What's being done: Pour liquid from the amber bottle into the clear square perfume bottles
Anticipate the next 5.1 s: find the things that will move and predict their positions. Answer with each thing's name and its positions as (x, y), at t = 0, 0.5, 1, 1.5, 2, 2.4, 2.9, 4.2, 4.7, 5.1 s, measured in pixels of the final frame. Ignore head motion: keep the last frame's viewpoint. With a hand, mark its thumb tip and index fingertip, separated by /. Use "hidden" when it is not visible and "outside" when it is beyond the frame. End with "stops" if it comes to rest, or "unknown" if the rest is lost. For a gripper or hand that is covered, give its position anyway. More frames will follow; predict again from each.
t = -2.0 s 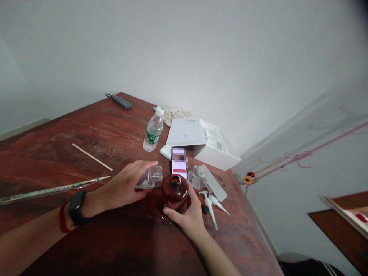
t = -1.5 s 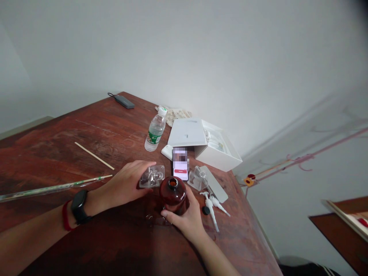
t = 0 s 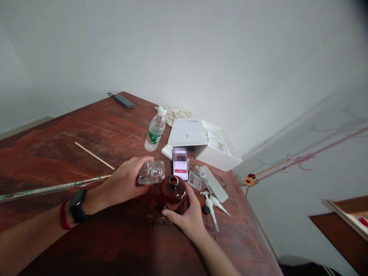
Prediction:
amber bottle: (174, 195) (180, 187) (177, 188) (177, 188) (178, 189) (179, 188) (179, 189) (181, 191) stops
clear square perfume bottle: (151, 172) (149, 175) (149, 177) (149, 177) (148, 178) (149, 179) (149, 180) (148, 184) stops
left hand: (148, 182)/(153, 160) (151, 182)/(156, 160) (149, 183)/(160, 163) (150, 184)/(160, 163) (149, 185)/(160, 164) (149, 185)/(160, 165) (151, 188)/(159, 167) (152, 194)/(160, 171) stops
right hand: (162, 213)/(173, 182) (170, 200)/(183, 174) (170, 201)/(180, 175) (170, 201)/(180, 175) (171, 200)/(180, 175) (173, 200)/(181, 175) (176, 199)/(181, 175) (181, 200)/(181, 178) stops

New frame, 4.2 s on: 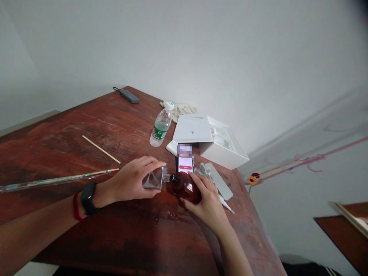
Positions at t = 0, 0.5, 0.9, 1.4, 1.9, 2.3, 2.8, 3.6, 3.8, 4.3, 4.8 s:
right hand: (186, 196)/(187, 174) (187, 196)/(187, 174) (188, 197)/(187, 174) (187, 193)/(187, 171) (188, 192)/(186, 170) (186, 190)/(185, 167) stops

